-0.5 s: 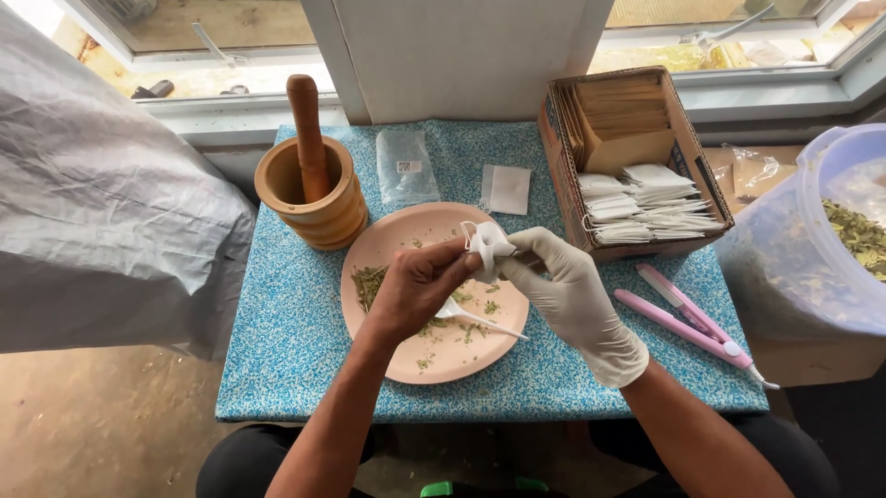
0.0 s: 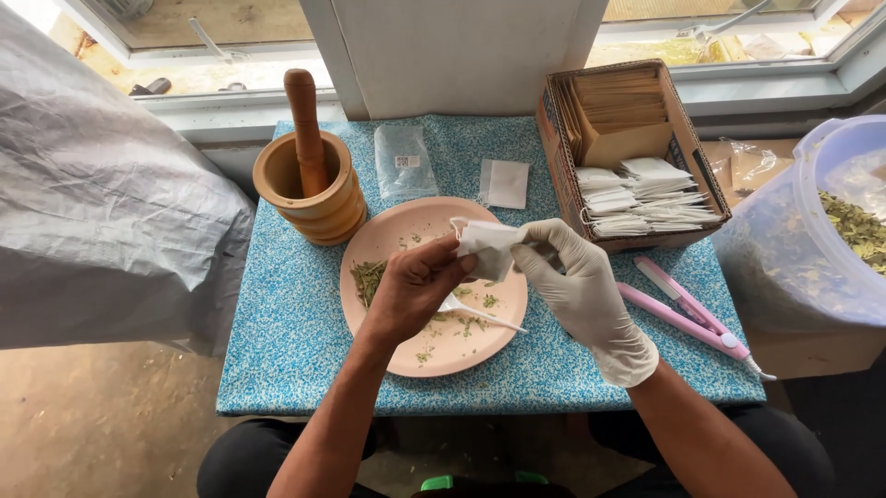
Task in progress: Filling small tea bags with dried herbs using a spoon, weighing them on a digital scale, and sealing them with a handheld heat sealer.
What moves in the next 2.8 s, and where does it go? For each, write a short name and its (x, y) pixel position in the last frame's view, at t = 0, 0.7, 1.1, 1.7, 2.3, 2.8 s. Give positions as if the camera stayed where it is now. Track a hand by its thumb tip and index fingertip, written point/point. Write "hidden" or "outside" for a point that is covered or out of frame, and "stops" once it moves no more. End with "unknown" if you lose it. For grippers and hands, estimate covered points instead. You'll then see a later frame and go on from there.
small white drawstring tea bag: (486, 248) (461, 269) (450, 284) (453, 287) (452, 295) (449, 299)
left hand: (475, 265)/(479, 233) (476, 275)/(486, 222) (456, 290)/(481, 238) (447, 300)/(471, 223) (473, 318)/(485, 243) (460, 315)/(480, 240)
right hand: (508, 246)/(509, 245) (494, 274)/(483, 265) (503, 285)/(474, 290) (493, 292)/(466, 293) (482, 297)/(458, 297) (475, 307)/(449, 301)

